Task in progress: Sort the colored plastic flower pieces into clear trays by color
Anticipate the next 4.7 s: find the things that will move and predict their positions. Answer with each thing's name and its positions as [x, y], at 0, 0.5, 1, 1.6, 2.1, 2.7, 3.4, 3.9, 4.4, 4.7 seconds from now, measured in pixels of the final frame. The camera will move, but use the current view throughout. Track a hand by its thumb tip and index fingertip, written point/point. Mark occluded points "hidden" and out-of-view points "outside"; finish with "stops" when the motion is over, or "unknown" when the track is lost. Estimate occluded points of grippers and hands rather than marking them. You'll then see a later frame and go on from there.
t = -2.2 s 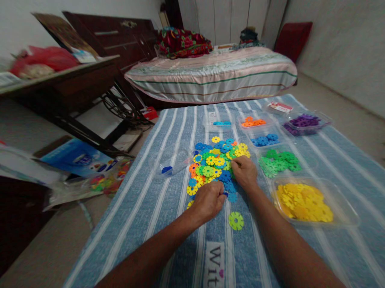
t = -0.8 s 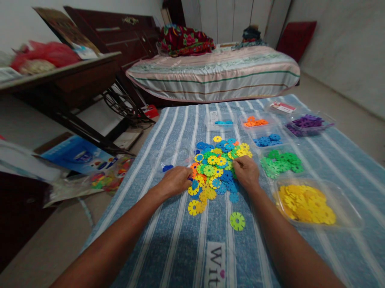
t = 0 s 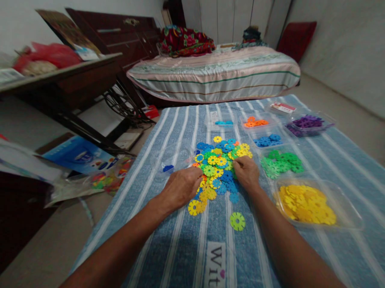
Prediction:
yellow flower piece: [195, 208] [195, 208] [195, 208] [195, 208] [195, 209] [196, 209] [218, 206] hidden hidden hidden
small yellow flower piece: [203, 205] hidden hidden [292, 198] hidden hidden hidden hidden hidden hidden
left hand: [200, 178]/[199, 183] [209, 199]/[208, 198] [212, 197]/[210, 199] [291, 207]/[291, 207] [205, 195]/[206, 201] [198, 210]/[195, 208] [220, 200]/[213, 207] [261, 195]/[257, 201] [203, 199]/[204, 200] [204, 200]/[205, 192]

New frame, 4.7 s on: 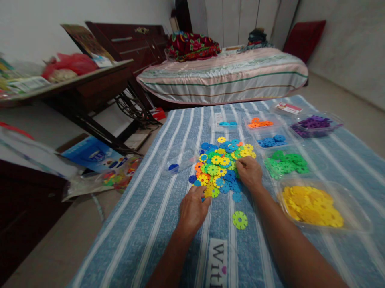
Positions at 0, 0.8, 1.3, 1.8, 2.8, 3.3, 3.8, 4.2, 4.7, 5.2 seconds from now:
small yellow flower piece: [208, 192] [281, 196] hidden hidden hidden hidden hidden hidden hidden hidden
small yellow flower piece: [208, 201] [208, 201] [208, 200] [206, 200] [204, 197] [240, 191] hidden hidden hidden hidden
left hand: [207, 198]/[208, 190] [272, 200]/[274, 199] [210, 200]/[212, 197] [207, 202]/[206, 202] [204, 198]/[200, 205] [238, 192]/[235, 200] [264, 184]/[267, 189] [194, 183]/[195, 184] [196, 188]/[195, 183] [196, 189]/[197, 184]

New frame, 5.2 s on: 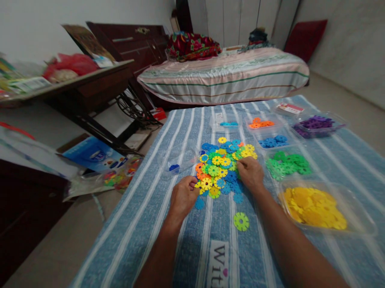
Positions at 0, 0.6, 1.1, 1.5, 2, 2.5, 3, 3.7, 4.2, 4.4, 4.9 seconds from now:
yellow flower piece: [207, 184] [207, 184] [207, 184] [207, 184] [207, 184] [207, 184] [207, 184] [206, 190] [217, 192] [231, 195] [253, 209]
left hand: [197, 189]/[198, 185] [197, 188]/[197, 186] [279, 202]/[284, 205] [256, 193]/[257, 198] [212, 180]/[211, 172] [208, 179]/[212, 177] [207, 181]/[209, 177] [207, 193]/[206, 191] [214, 186]/[211, 190] [229, 189]/[227, 190] [257, 191]/[255, 190]

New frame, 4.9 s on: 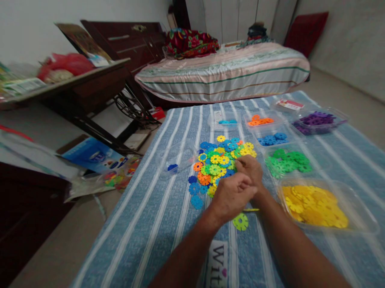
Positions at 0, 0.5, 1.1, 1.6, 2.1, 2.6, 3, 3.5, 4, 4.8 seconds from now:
lime green flower piece: [241, 222] [241, 222] [243, 224] [240, 221] [177, 153] [189, 159] stops
yellow flower piece: [251, 210] [231, 209] [214, 208] stops
left hand: [256, 191]/[253, 190] [239, 204]/[237, 202] [243, 231]/[239, 222] [237, 220]/[234, 219] [174, 152]/[176, 150] [184, 156]/[187, 156] [195, 159]/[196, 162] [201, 189]/[194, 177] [202, 192]/[202, 184] [218, 216]/[218, 205]

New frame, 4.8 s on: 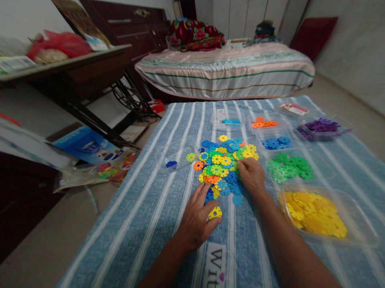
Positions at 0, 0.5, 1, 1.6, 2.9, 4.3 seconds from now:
yellow flower piece: [215, 213] [229, 201] hidden hidden hidden hidden
light blue flower piece: hidden hidden hidden hidden [199, 209] [231, 116]
left hand: [217, 218]/[218, 206] [235, 201]/[236, 208] [224, 199]/[226, 202] [209, 201]/[206, 200] [200, 204]/[196, 205] [229, 115]/[224, 119]

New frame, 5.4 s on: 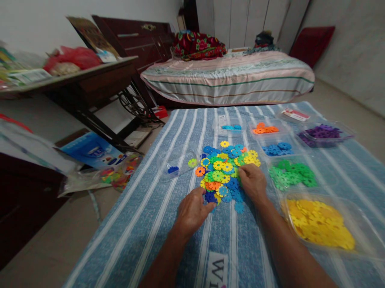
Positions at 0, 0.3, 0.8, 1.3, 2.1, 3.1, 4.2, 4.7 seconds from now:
dark blue flower piece: [209, 196] [210, 195] [212, 194] [200, 186] [173, 168] stops
light blue flower piece: [212, 209] [212, 209] [212, 209] [212, 209] [212, 209] [215, 205] hidden [227, 176]
left hand: [212, 205]/[207, 197] [212, 201]/[208, 198] [211, 199]/[209, 201] [201, 188]/[202, 188] [174, 163]/[174, 163] [216, 210]/[213, 212] [236, 213]/[235, 212] [227, 176]/[221, 176]

